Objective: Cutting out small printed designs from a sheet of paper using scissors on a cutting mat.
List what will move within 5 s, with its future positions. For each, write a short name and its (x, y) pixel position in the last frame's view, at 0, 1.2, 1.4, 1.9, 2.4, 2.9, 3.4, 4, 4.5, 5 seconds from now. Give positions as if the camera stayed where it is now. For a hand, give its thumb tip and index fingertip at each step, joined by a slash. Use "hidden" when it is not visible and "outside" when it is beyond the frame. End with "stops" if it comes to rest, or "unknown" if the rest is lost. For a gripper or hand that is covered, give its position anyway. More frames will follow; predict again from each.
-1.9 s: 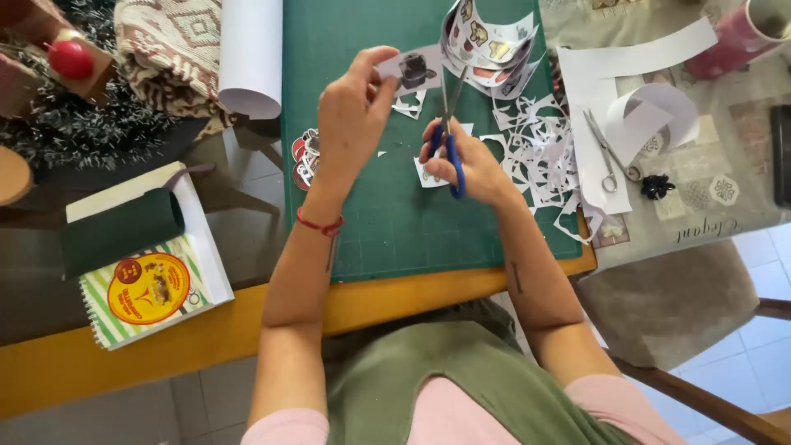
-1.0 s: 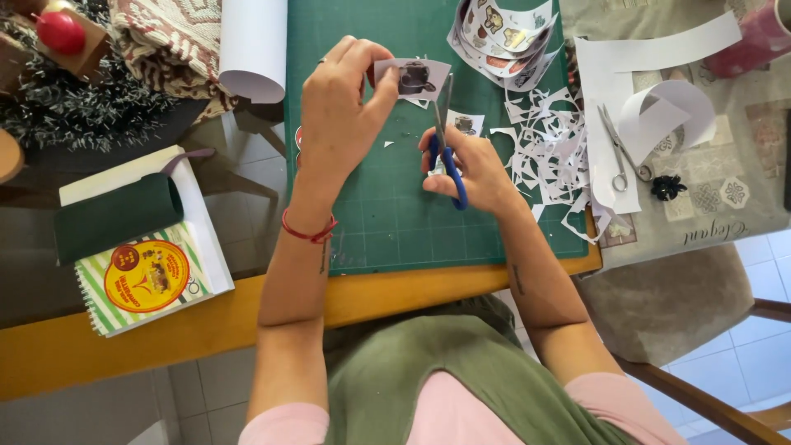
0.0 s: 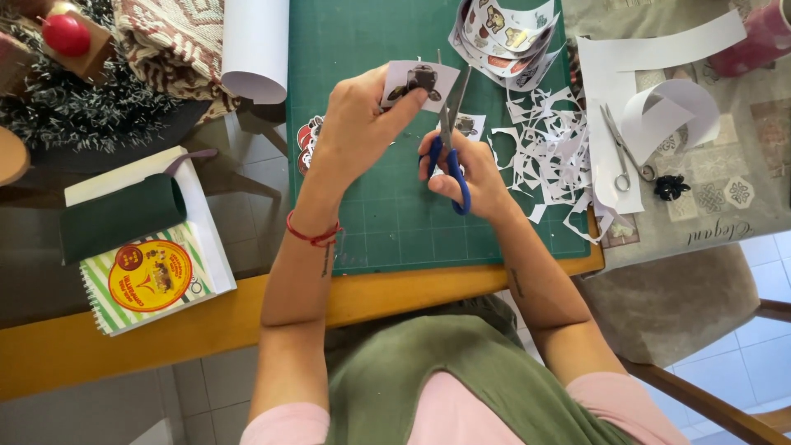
blue-handled scissors: (446, 137) (445, 140) (444, 142) (442, 141) (449, 139) (453, 141) (459, 142) (475, 137) (477, 131) (478, 128)
small paper piece with dark printed design: (420, 85) (425, 85) (424, 83) (423, 82) (435, 95) (442, 99) (448, 104) (465, 112) stops
left hand: (419, 92)/(415, 103) (422, 93)/(402, 111) (421, 92)/(401, 111) (418, 92)/(396, 112) (431, 106)/(411, 123) (439, 110)/(418, 125) (450, 120)/(426, 140) (471, 136)/(449, 166) (454, 110)/(453, 124) (456, 112)/(455, 125)
right hand: (432, 179)/(423, 155) (430, 184)/(431, 167) (429, 185)/(431, 169) (428, 185)/(433, 171) (438, 188)/(428, 162) (444, 189)/(426, 158) (444, 198)/(437, 168) (456, 190)/(441, 161) (463, 186)/(440, 154) (465, 181)/(447, 155)

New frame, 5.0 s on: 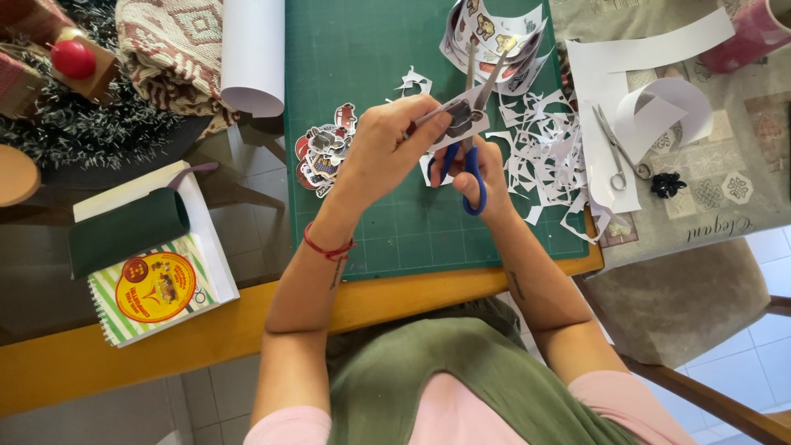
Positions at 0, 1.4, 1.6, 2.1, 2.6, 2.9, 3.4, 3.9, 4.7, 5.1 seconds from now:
blue-handled scissors: (468, 132) (449, 142) (445, 142) (456, 146) (444, 147) (447, 145) (450, 142) (453, 144) (443, 146) (438, 147)
small paper piece with dark printed design: (455, 117) (419, 107) (414, 106) (430, 119) (414, 117) (416, 112) (428, 93) (439, 101) (430, 96) (429, 93)
left hand: (445, 117)/(445, 129) (419, 93)/(408, 116) (414, 91)/(402, 118) (430, 104)/(424, 114) (420, 101)/(412, 116) (429, 106)/(418, 102) (434, 101)/(420, 131) (436, 110)/(417, 137) (424, 105)/(409, 130) (422, 103)/(400, 129)
right hand: (458, 184)/(440, 160) (439, 191)/(433, 171) (435, 193)/(431, 174) (448, 191)/(433, 168) (439, 196)/(430, 179) (439, 197)/(430, 174) (431, 194)/(427, 168) (438, 196)/(419, 155) (436, 198)/(425, 171) (434, 200)/(426, 179)

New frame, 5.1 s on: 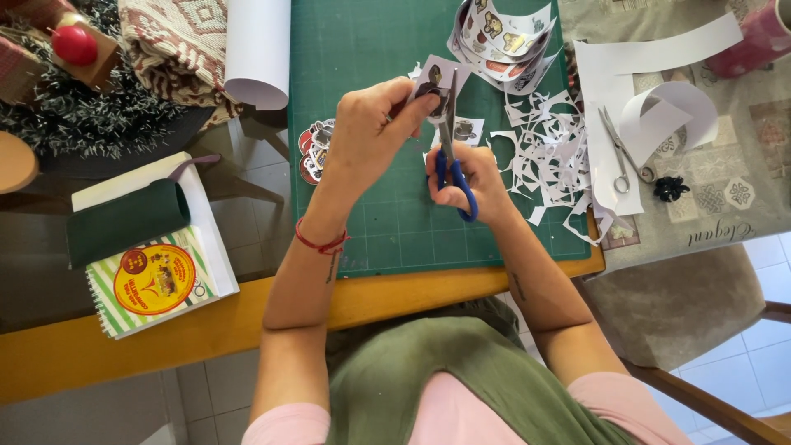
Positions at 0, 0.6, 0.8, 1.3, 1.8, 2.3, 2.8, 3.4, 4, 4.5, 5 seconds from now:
blue-handled scissors: (446, 145) (465, 141) (466, 141) (464, 140) (459, 140) (456, 139) (458, 141) (453, 142) (459, 145) (456, 145) (461, 140)
small paper piece with dark printed design: (439, 89) (451, 104) (450, 103) (447, 101) (438, 96) (437, 92) (449, 103) (441, 100) (454, 106) (451, 105) (450, 96)
left hand: (432, 99)/(408, 125) (452, 117)/(431, 139) (453, 116)/(432, 140) (449, 113)/(434, 137) (444, 110)/(429, 136) (435, 93)/(428, 131) (443, 103)/(429, 135) (440, 98)/(423, 134) (447, 108)/(428, 135) (445, 107)/(425, 137) (446, 115)/(439, 125)
right hand: (441, 198)/(433, 177) (461, 194)/(431, 160) (455, 196)/(434, 164) (451, 192)/(437, 161) (437, 196)/(436, 169) (433, 194)/(436, 170) (439, 196)/(432, 165) (435, 199)/(432, 171) (454, 199)/(427, 163) (446, 203)/(429, 170) (446, 194)/(437, 164)

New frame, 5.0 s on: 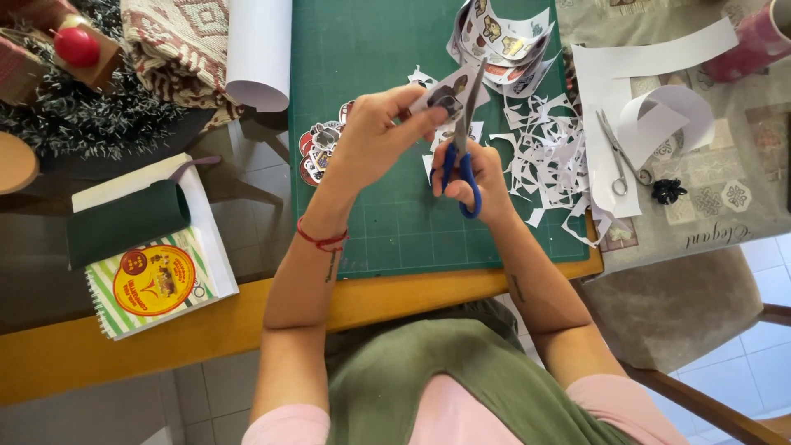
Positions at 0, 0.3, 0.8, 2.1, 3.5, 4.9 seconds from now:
small paper piece with dark printed design: (449, 98) (440, 99) (444, 106) (448, 115) (467, 124) (449, 124)
left hand: (445, 116)/(438, 127) (431, 96)/(425, 124) (435, 102)/(427, 124) (438, 114)/(430, 132) (452, 117)/(452, 130) (438, 105)/(438, 116)

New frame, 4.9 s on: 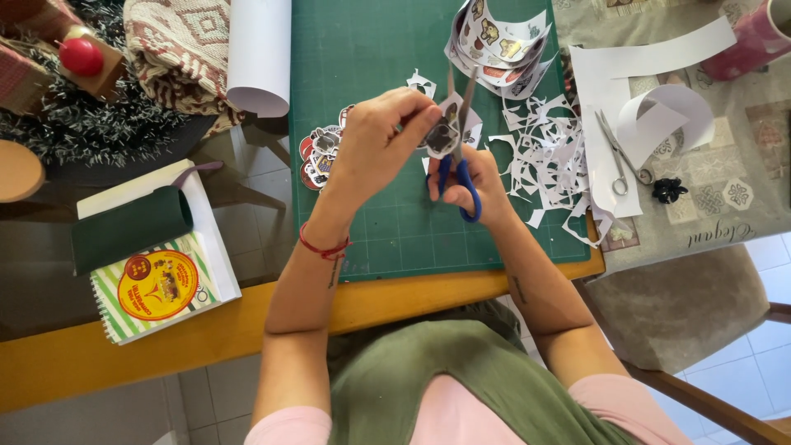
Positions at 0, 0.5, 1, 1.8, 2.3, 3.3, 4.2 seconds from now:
small paper piece with dark printed design: (446, 127) (451, 131) (441, 126) (432, 104) (438, 108) (425, 97) (418, 94)
left hand: (435, 109)/(435, 120) (439, 114)/(441, 124) (432, 108)/(432, 117) (438, 123)/(428, 137) (434, 112)/(421, 137) (421, 103)/(413, 123) (418, 97)/(403, 122)

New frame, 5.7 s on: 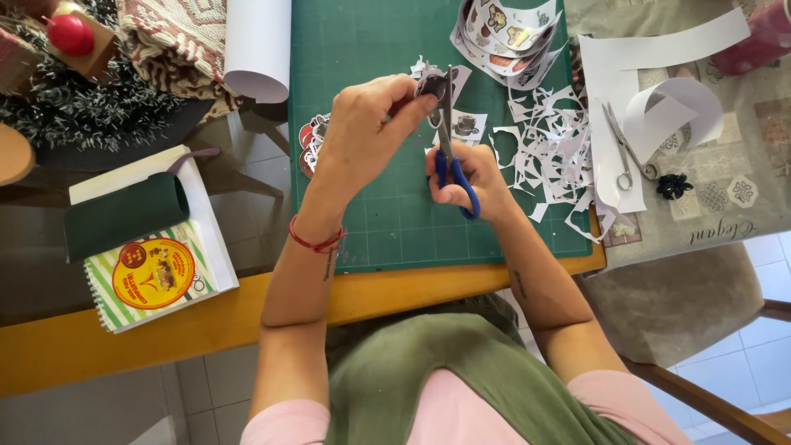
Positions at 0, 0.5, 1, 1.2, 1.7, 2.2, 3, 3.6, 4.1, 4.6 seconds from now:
blue-handled scissors: (446, 146) (447, 145) (462, 142) (465, 143) (468, 143) (468, 143) (460, 141) (449, 123) (446, 111) (448, 113)
small paper piece with dark printed design: (438, 90) (440, 89) (455, 105) (459, 107) (459, 108) (458, 107) (442, 94) (431, 85) (429, 73) (431, 75)
left hand: (429, 99)/(405, 121) (430, 100)/(404, 122) (456, 119)/(442, 139) (466, 122)/(450, 149) (466, 128)/(452, 156) (462, 121)/(448, 150) (440, 108)/(435, 130) (429, 90)/(422, 123) (425, 81)/(421, 112) (430, 80)/(420, 113)
right hand: (441, 195)/(432, 176) (438, 198)/(431, 175) (462, 200)/(432, 160) (458, 201)/(436, 160) (465, 197)/(434, 160) (466, 202)/(439, 168) (446, 195)/(434, 167) (439, 177)/(423, 146) (436, 155)/(418, 132) (441, 153)/(426, 138)

